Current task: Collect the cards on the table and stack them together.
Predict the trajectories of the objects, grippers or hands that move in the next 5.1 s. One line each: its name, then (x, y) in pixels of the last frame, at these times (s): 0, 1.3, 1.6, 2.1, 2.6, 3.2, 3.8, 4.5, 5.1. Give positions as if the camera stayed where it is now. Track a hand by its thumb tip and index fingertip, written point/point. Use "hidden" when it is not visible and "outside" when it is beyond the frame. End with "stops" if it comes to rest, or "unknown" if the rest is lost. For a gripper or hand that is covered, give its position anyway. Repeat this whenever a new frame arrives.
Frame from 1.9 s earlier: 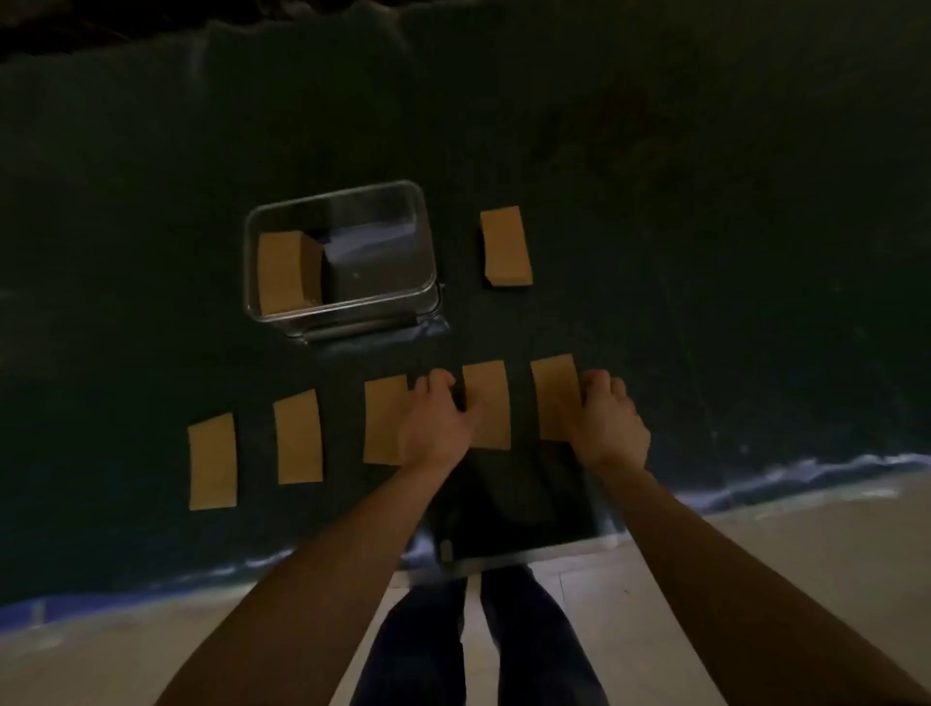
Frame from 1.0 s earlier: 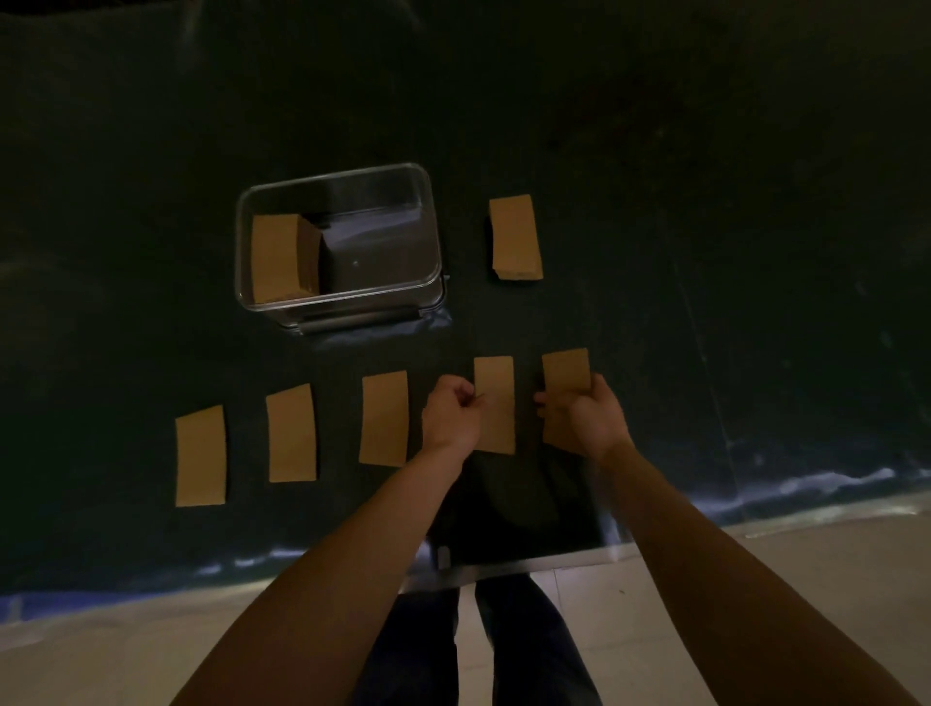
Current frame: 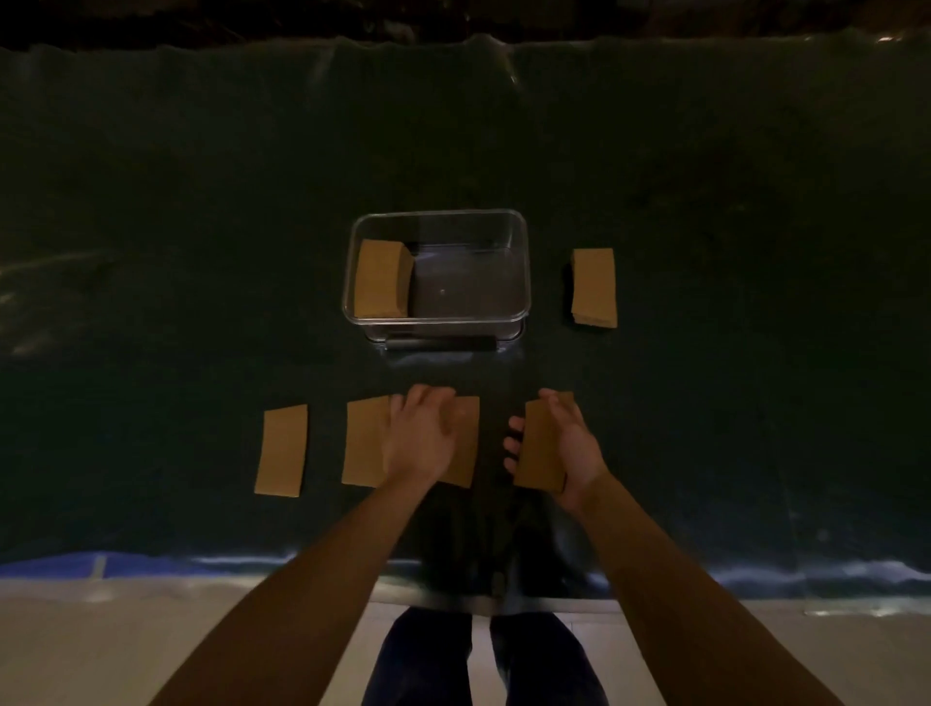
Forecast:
brown cardboard card: (541, 445) (482, 466) (466, 459) hidden hidden hidden hidden hidden hidden
brown cardboard card: (461, 441) (389, 439) hidden hidden hidden hidden hidden hidden hidden
brown cardboard card: (365, 441) (363, 456) (387, 458) (436, 455) (438, 450) (456, 463) (434, 433) (369, 422) (365, 430)
left hand: (458, 413)/(450, 388) (350, 426)/(348, 405) (378, 443)/(376, 417) (422, 440)/(413, 415) (432, 528)/(438, 377) (453, 534)/(479, 385) (427, 502)/(446, 360) (297, 444)/(283, 358) (281, 466)/(286, 400)
right hand: (548, 398)/(538, 394) (478, 415)/(478, 417) (441, 420)/(450, 405) (437, 389)/(413, 390) (445, 372)/(407, 390) (469, 364)/(421, 388) (431, 363)/(404, 382) (388, 360)/(352, 392) (384, 371)/(345, 407)

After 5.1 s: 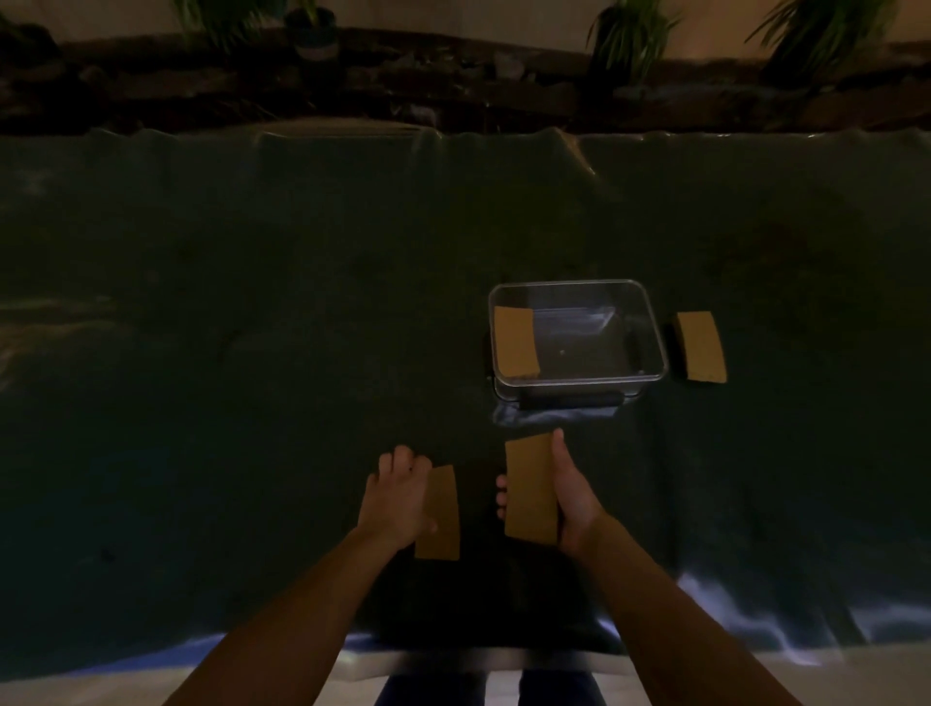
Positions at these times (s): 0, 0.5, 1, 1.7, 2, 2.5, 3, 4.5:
brown cardboard card: (438, 512) (478, 505) (520, 497) (572, 503) (656, 494) (818, 418) (811, 385) hidden
left hand: (433, 528)/(427, 460) (459, 470)/(463, 456) (504, 458)/(505, 445) (574, 564)/(604, 432) (647, 547)/(691, 423) (816, 466)/(855, 355) (803, 431)/(833, 329) (687, 337)/(674, 338)
right hand: (554, 430)/(509, 465) (551, 429)/(511, 452) (535, 433)/(483, 474) (586, 426)/(543, 446) (664, 407)/(606, 432) (811, 357)/(760, 378) (797, 343)/(773, 360) (722, 341)/(714, 340)

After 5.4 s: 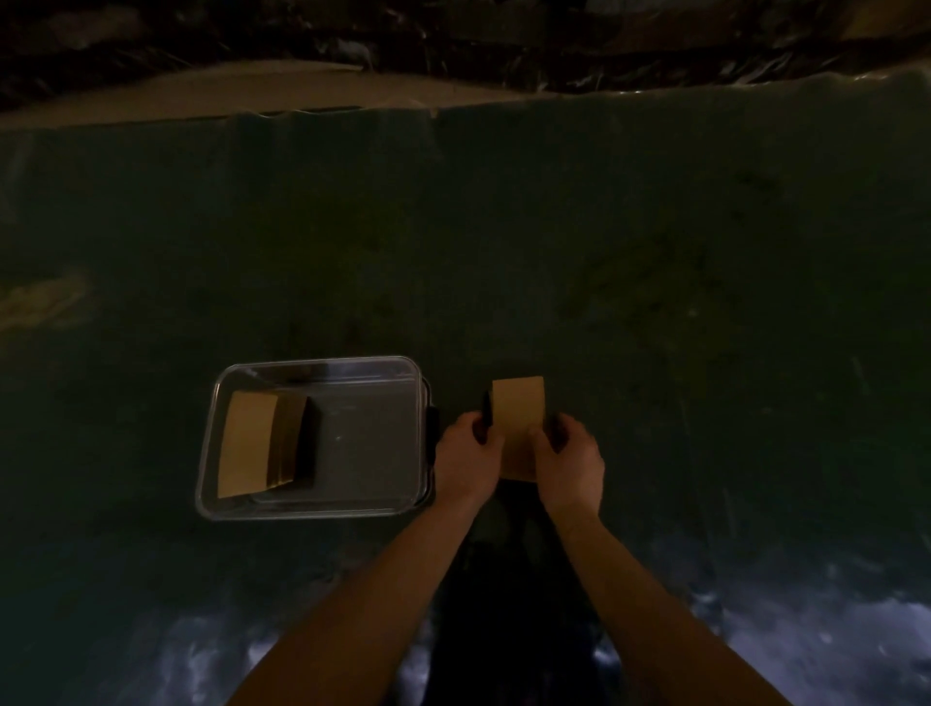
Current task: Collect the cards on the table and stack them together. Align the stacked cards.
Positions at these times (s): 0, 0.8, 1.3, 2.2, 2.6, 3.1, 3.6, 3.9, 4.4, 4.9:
stack of brown cardboard cards: (518, 426) (504, 467) (413, 601) (255, 656) (250, 649) (249, 653) (253, 655) (240, 668) (269, 668) (280, 662)
left hand: (491, 425)/(484, 414) (487, 497)/(505, 495) (389, 657)/(396, 566) (232, 699)/(239, 635) (89, 673)/(77, 610) (132, 665)/(164, 615) (154, 677)/(183, 619) outside/(201, 637) (242, 702)/(237, 648) (242, 700)/(238, 644)
right hand: (538, 428)/(559, 416) (505, 489)/(528, 458) (419, 661)/(403, 601) (240, 705)/(259, 647) (246, 694)/(265, 638) (245, 699)/(263, 643) (252, 704)/(263, 643) (249, 700)/(264, 645) outside/(278, 628) outside/(331, 650)

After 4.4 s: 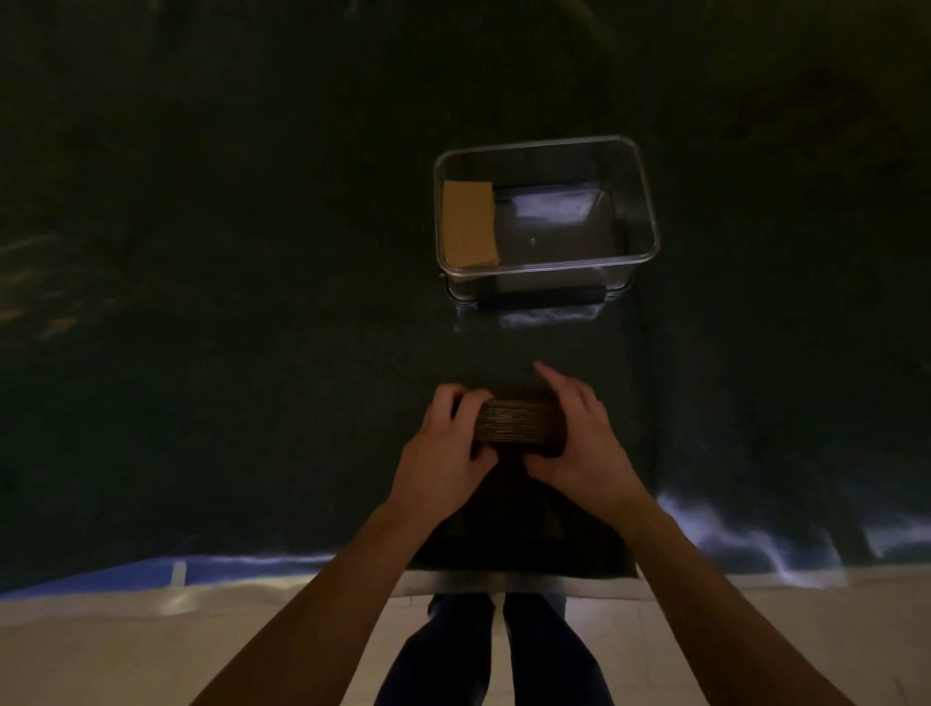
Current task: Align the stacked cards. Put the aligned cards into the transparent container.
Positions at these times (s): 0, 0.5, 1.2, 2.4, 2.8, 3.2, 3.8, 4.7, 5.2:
stack of brown cardboard cards: (514, 421) (518, 421) (507, 418) (495, 441) (490, 443) (488, 447) (469, 386) (563, 348) (709, 222)
left hand: (491, 451)/(487, 397) (489, 450)/(486, 397) (480, 446)/(482, 397) (459, 471)/(459, 422) (453, 475)/(451, 424) (452, 472)/(447, 425) (453, 392)/(438, 362) (584, 299)/(559, 261) unknown
right hand: (529, 451)/(539, 366) (543, 462)/(580, 394) (517, 446)/(521, 396) (521, 469)/(528, 419) (520, 471)/(527, 419) (512, 468)/(522, 425) (463, 450)/(480, 435) (577, 298)/(567, 286) (738, 146)/(700, 184)

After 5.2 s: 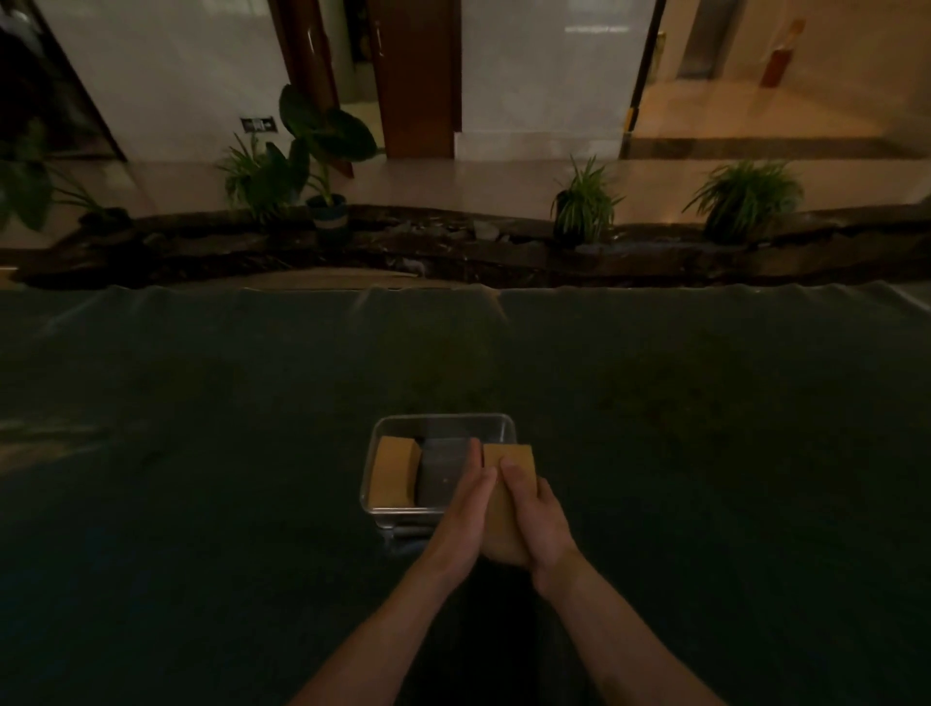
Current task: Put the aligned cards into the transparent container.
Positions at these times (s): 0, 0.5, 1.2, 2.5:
stack of brown cardboard cards: (506, 501) (524, 456) (488, 426) (496, 478)
right hand: (506, 461)/(511, 471) (513, 425)/(513, 439) (483, 396)/(490, 410) (515, 444)/(513, 439)

